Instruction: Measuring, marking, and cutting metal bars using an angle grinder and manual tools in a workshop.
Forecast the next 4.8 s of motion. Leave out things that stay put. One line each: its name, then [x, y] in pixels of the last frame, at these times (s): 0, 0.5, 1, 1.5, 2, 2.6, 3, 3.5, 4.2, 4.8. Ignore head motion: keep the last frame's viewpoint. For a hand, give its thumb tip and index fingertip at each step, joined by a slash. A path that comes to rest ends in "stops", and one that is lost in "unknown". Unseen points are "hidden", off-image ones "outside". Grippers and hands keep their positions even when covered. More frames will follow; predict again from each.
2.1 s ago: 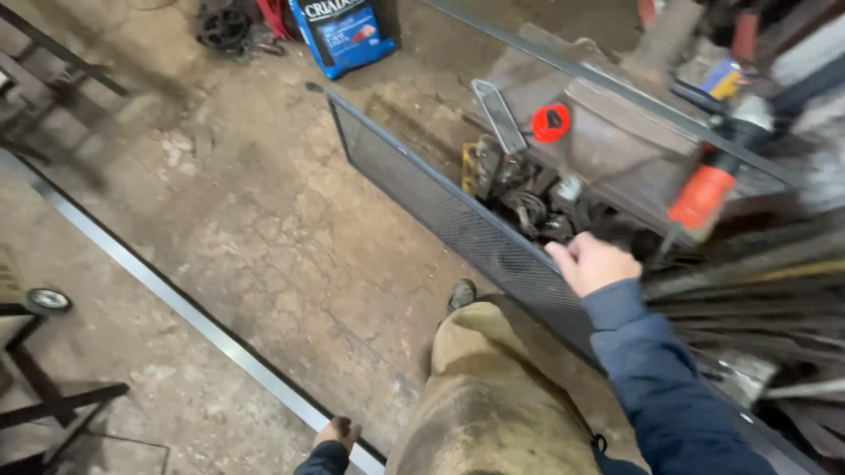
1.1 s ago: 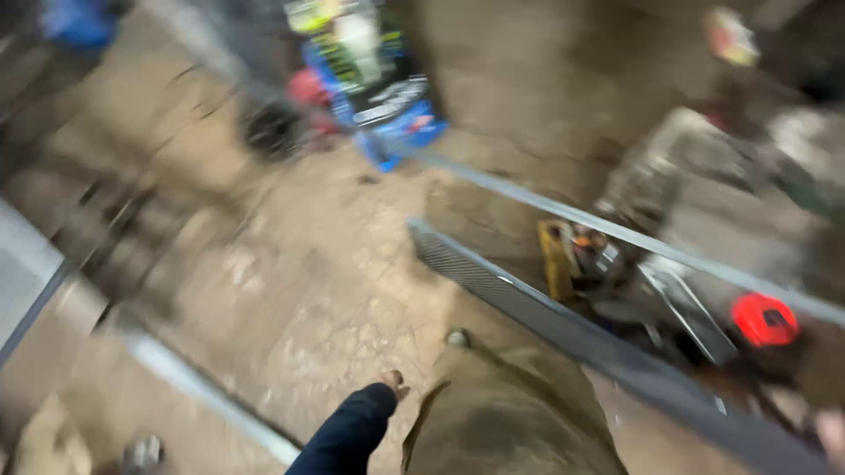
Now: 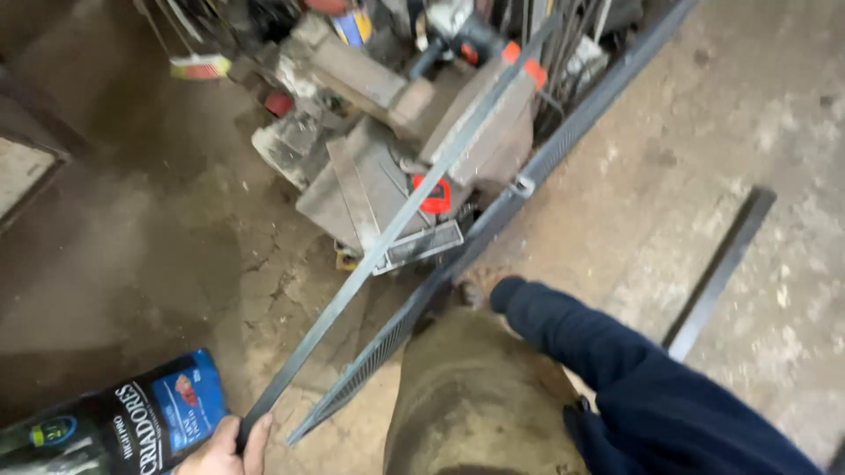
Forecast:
long flat steel bar: [363, 270] [379, 257] [398, 241] [418, 224] [427, 215] [426, 217] [428, 214] [420, 220] [418, 230] [429, 217]
steel vise handle: [515, 198] [515, 198] [515, 198] [549, 186] [545, 201] [537, 194] [543, 194] [566, 172] stops
right hand: [474, 302]/[473, 275] [499, 287]/[517, 272] [525, 230]/[541, 222] [554, 170]/[573, 173] [551, 203]/[567, 200] [529, 230]/[535, 181] [529, 227]/[536, 183] [557, 41]/[529, 54] [548, 38]/[523, 50] [561, 111]/[546, 111]

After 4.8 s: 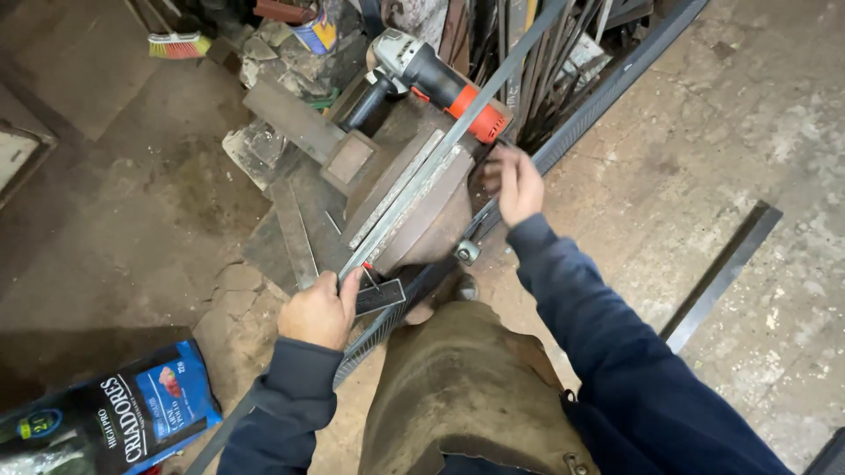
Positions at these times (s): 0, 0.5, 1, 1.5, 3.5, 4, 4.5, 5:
long flat steel bar: [354, 264] [357, 261] [362, 263] [317, 292] stops
red tape measure: [367, 267] [367, 267] [367, 267] [367, 267] [240, 441] [269, 432] [275, 457] [275, 464]
clear safety glasses: hidden hidden hidden hidden hidden outside [242, 411] [221, 294]
steel vise handle: [467, 252] [472, 253] [465, 268] [399, 324] [326, 365] stops
left hand: [358, 271]/[333, 295] [362, 270]/[337, 294] [364, 270]/[339, 292] [346, 296]/[312, 300] [259, 452]/[212, 441] [289, 442]/[252, 430] [294, 460]/[254, 454] [291, 466]/[257, 459]
right hand: [508, 158]/[496, 153] [470, 256]/[478, 223] [440, 292]/[436, 280] [377, 412]/[360, 373] unknown

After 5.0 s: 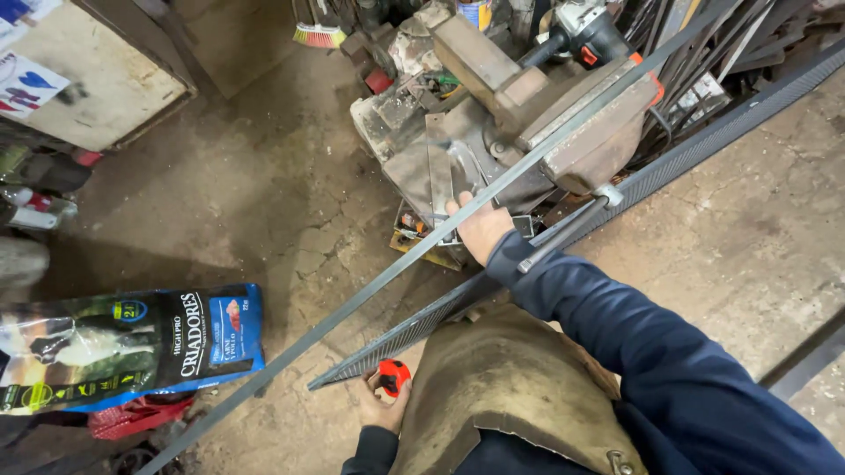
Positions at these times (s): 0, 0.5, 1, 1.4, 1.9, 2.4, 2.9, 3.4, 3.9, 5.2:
red tape measure: [392, 377] [390, 368] [448, 342] [611, 344] outside [841, 140] outside outside outside outside
thin metal scribe: [487, 178] [523, 221] [563, 269] [673, 361] [718, 291] outside [786, 183] [789, 180] [795, 182] [660, 140]
clear safety glasses: [465, 169] [508, 183] stops
left hand: [408, 383]/[376, 369] [405, 372]/[375, 358] [428, 343]/[437, 316] [572, 360]/[560, 331] [792, 314]/[765, 262] [771, 196]/[755, 166] outside outside outside [762, 102]/[807, 58]
right hand: [462, 221]/[456, 210] [514, 200]/[525, 187] [566, 270]/[572, 264] [693, 335]/[682, 331] [783, 300]/[776, 295] outside [839, 107]/[826, 135] [841, 111]/outside [841, 115]/[844, 137] [791, 130]/[766, 136]

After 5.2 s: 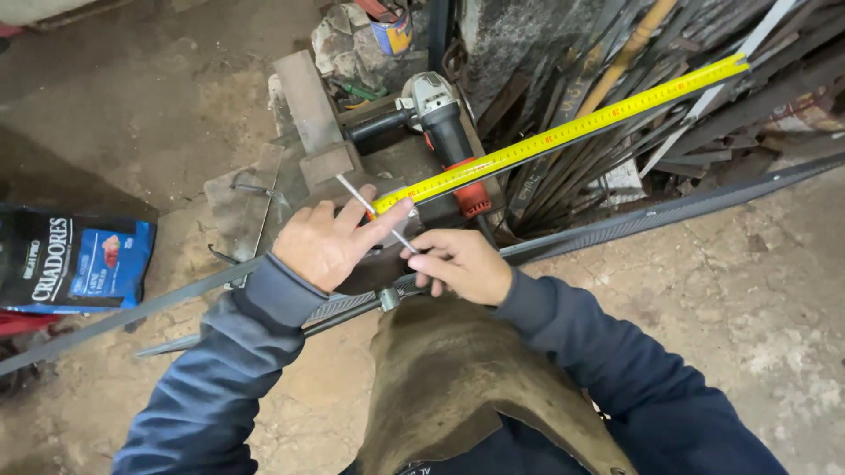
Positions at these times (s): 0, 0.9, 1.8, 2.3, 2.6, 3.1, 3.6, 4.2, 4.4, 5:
red tape measure: [359, 219] [336, 217] [351, 213] [339, 221] [342, 218] [339, 214] [351, 206] stops
thin metal scribe: [378, 215] [340, 217] [356, 209] [440, 270] [405, 309] [400, 292] [442, 230] [443, 225] [445, 224] [448, 221]
left hand: [357, 232]/[400, 201] [336, 228]/[341, 205] [370, 239]/[359, 207] [462, 278]/[446, 249] [436, 297]/[454, 285] [439, 245]/[434, 231] [456, 188]/[450, 172] [460, 185]/[454, 175] [461, 184]/[455, 170] [461, 179]/[457, 165]
right hand: [418, 260]/[408, 255] [470, 154]/[455, 162] [468, 162]/[427, 178] [463, 163]/[421, 178] [466, 160]/[423, 178] [463, 158]/[420, 176] [467, 155]/[431, 170] stops

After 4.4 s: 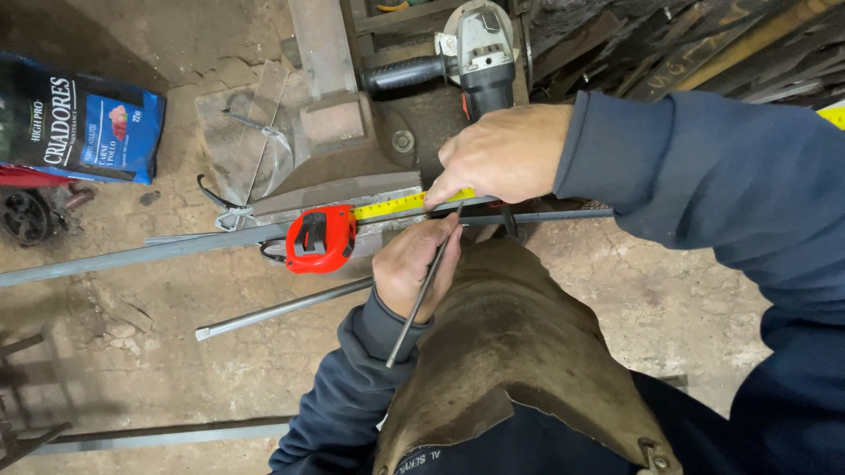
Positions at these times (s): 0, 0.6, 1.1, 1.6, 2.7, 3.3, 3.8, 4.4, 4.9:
red tape measure: [321, 240] [323, 239] [323, 240] [323, 242] [315, 236] [320, 234] [382, 341] [401, 442] [338, 402]
thin metal scribe: [425, 286] [429, 285] [431, 284] [411, 291] [432, 316] [306, 279] [347, 400] [399, 451] [308, 416]
left hand: [458, 232]/[452, 219] [459, 228]/[456, 215] [462, 226]/[456, 214] [454, 232]/[453, 219] [473, 267]/[469, 266] [336, 256]/[294, 261] [381, 369]/[343, 344] [415, 428]/[381, 425] [317, 392]/[304, 399]
right hand: [467, 193]/[425, 203] [474, 192]/[427, 205] [474, 192]/[432, 206] [470, 192]/[427, 207] [471, 190]/[417, 205] [467, 181]/[416, 200] [458, 326]/[449, 299] outside/[428, 469] [343, 409]/[332, 379]

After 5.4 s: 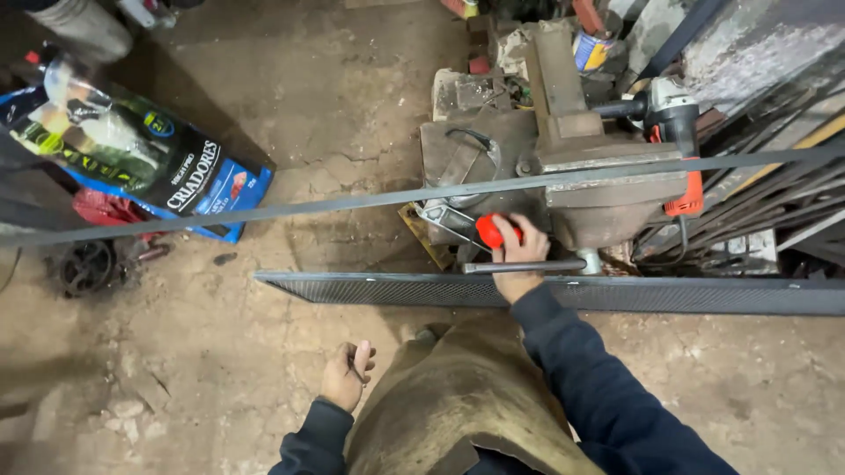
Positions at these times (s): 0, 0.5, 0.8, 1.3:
red tape measure: [496, 231] [507, 204] stops
thin metal scribe: [357, 372] [342, 344] [334, 340] [333, 340]
metal try square: [446, 218] [446, 218] [450, 217] [412, 307]
left hand: [366, 342]/[369, 353] [357, 320]/[369, 334] [344, 320]/[357, 320] [347, 331]/[347, 331]
right hand: [494, 246]/[498, 218] [454, 243]/[471, 207] [455, 242]/[469, 215] [433, 328]/[440, 297]

